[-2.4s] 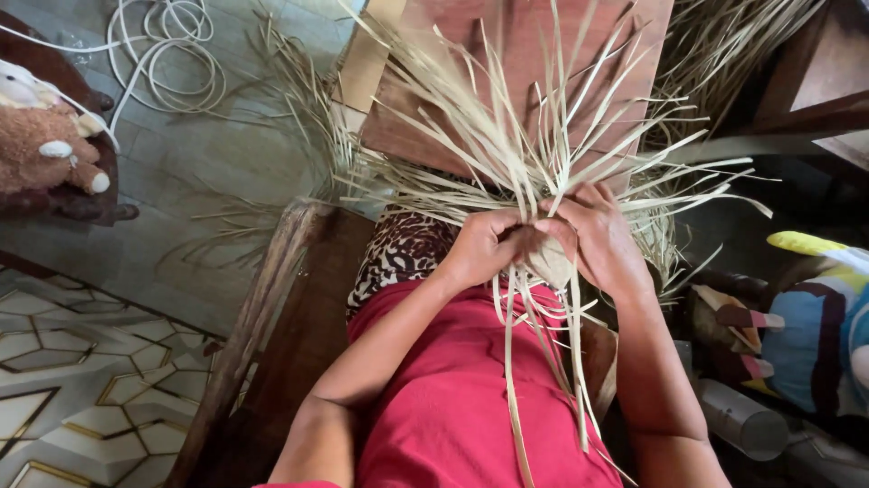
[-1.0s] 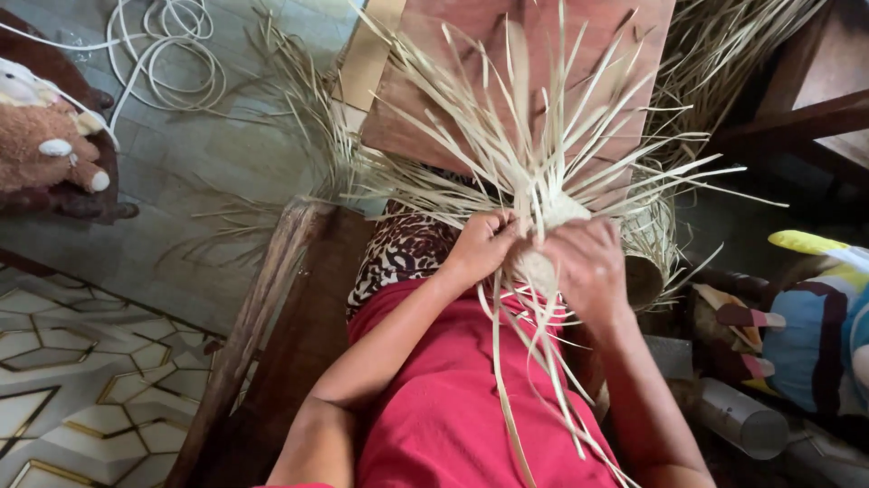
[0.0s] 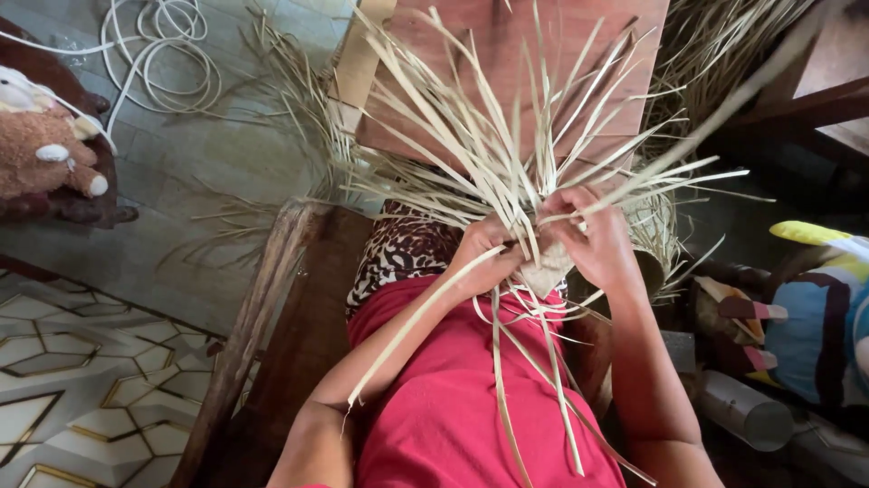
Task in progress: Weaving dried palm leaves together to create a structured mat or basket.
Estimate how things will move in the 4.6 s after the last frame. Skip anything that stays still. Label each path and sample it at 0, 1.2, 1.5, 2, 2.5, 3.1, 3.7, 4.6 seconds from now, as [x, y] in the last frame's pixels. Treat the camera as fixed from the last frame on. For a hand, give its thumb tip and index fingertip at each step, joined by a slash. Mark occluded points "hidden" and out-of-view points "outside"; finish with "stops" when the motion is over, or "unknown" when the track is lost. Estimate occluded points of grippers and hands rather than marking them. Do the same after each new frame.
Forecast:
left hand: [528, 247]/[531, 254] [536, 253]/[526, 257] [527, 241]/[524, 234] [533, 253]/[526, 236] [537, 235]/[530, 228] [537, 224]/[523, 235] [486, 294]/[494, 242] [493, 255]/[493, 252]
right hand: [547, 221]/[546, 203] [717, 247]/[598, 315] [730, 433]/[717, 427] [554, 237]/[551, 227] [536, 229]/[535, 221] [495, 313]/[485, 310] [549, 228]/[522, 225] [538, 237]/[529, 225]

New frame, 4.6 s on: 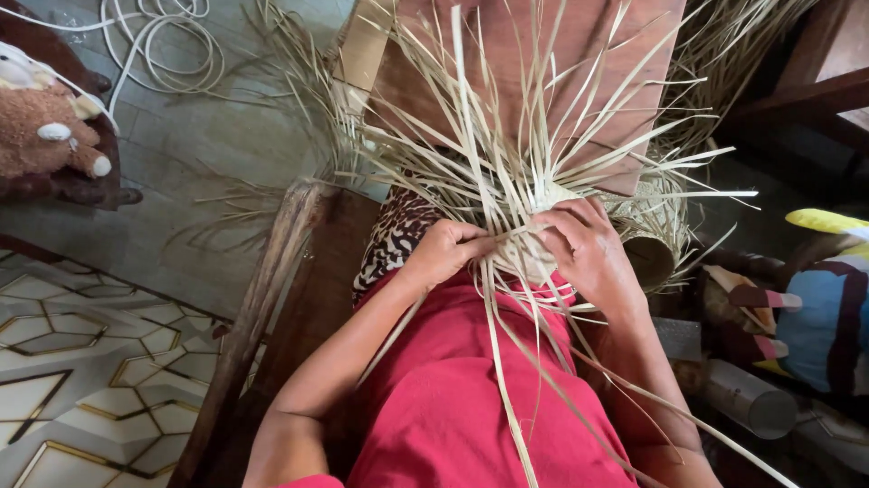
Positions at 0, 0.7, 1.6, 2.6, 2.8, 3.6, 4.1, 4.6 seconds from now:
left hand: [496, 247]/[496, 244] [520, 245]/[527, 241] [519, 243]/[527, 229] [512, 228]/[522, 227] [516, 232]/[524, 235] [529, 236]/[528, 243] [515, 252]/[510, 249] [513, 240]/[514, 254]
right hand: [542, 230]/[533, 218] [546, 229]/[530, 214] [521, 223]/[538, 230] [530, 232]/[529, 232] [536, 234]/[528, 234] [536, 228]/[522, 222] [518, 232]/[517, 222] [530, 249]/[516, 247]

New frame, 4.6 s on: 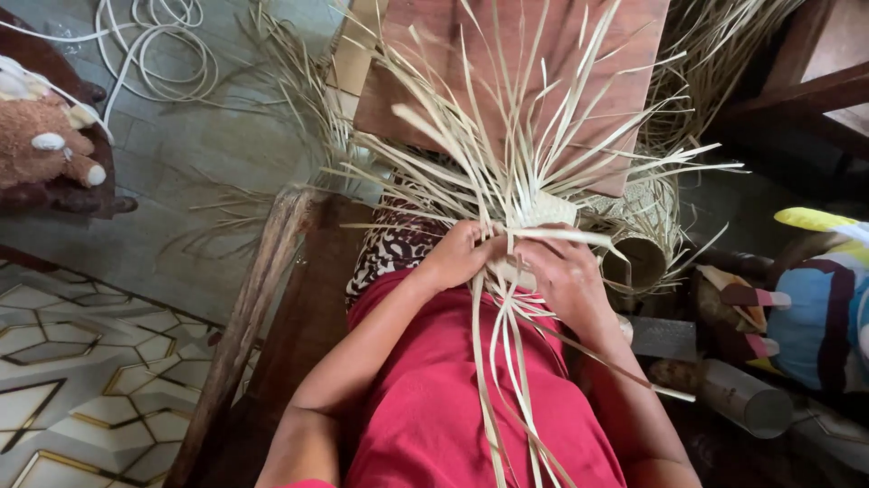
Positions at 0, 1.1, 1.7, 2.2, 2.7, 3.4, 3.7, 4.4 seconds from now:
left hand: [508, 240]/[509, 254] [515, 233]/[504, 249] [423, 129]/[430, 145] [509, 215]/[506, 226] [523, 228]/[512, 252] [521, 239]/[514, 226] [524, 235]/[520, 224] [501, 214]/[493, 225]
right hand: [525, 249]/[511, 248] [483, 285]/[510, 236] [517, 271]/[521, 268] [519, 276]/[517, 272] [829, 337]/[794, 310] [525, 230]/[524, 217] [525, 227]/[523, 217] [527, 255]/[524, 243]

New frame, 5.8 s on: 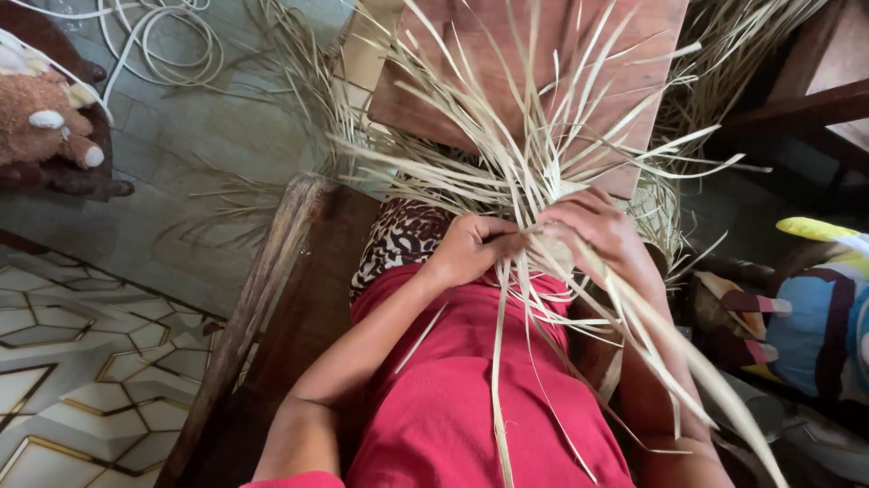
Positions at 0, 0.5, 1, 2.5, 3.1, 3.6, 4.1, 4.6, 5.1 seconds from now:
right hand: [548, 228]/[534, 219] [526, 224]/[529, 228] [522, 225]/[528, 229] [543, 223]/[536, 219] [547, 228]/[538, 228] [541, 225]/[542, 213] [527, 241]/[533, 231] [552, 240]/[540, 244] [566, 218]/[559, 225]

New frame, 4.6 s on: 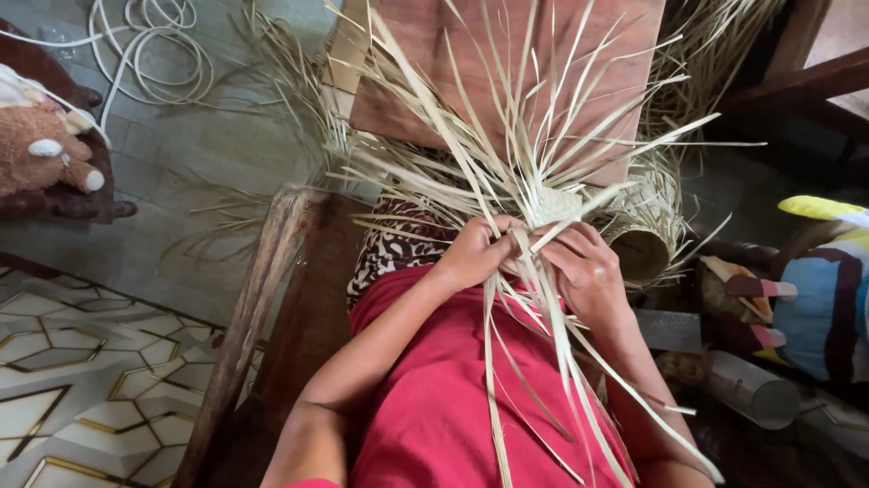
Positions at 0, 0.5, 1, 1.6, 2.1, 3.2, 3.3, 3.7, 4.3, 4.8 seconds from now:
partly woven palm leaf basket: [542, 228] [539, 232] [536, 225] [527, 215] [515, 207] [527, 220] [528, 227] [525, 231] [523, 231] [530, 222]
left hand: [514, 236]/[527, 233] [521, 246]/[530, 235] [517, 228]/[527, 219] [492, 151]/[489, 144] [371, 73]/[382, 83] [515, 228]/[486, 249] [520, 234]/[495, 249] [534, 243]/[513, 250] [522, 223]/[518, 226] [519, 218]/[506, 220]
right hand: [542, 243]/[532, 248] [555, 221]/[548, 228] [534, 263]/[531, 225] [529, 283]/[530, 282] [599, 258]/[614, 236] [556, 229]/[547, 224] [540, 214]/[522, 211] [540, 222]/[527, 224] [523, 212]/[525, 206] [522, 264]/[508, 254]

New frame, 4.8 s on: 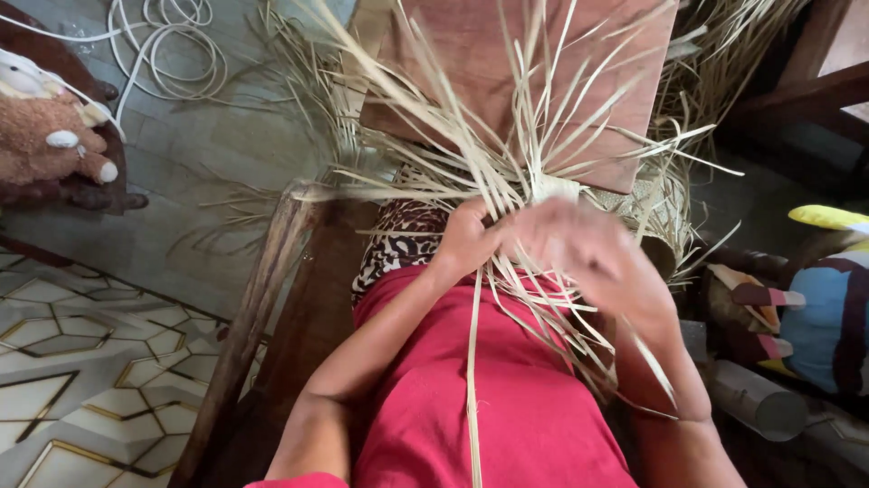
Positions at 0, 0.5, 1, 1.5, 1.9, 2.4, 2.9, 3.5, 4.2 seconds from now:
left hand: [526, 217]/[513, 220] [476, 212]/[465, 240] [476, 239]/[482, 235] [494, 245]/[497, 246] [510, 245]/[514, 243] [503, 238]/[510, 240] [498, 242]/[503, 240] [511, 241]/[521, 234] [517, 234]/[527, 228]
right hand: [530, 262]/[515, 252] [536, 212]/[512, 202] [534, 232]/[517, 213] [549, 242]/[533, 213] [530, 241]/[513, 238] [552, 225]/[546, 204] [514, 227]/[517, 226] [510, 233]/[515, 230] [522, 219]/[521, 208]

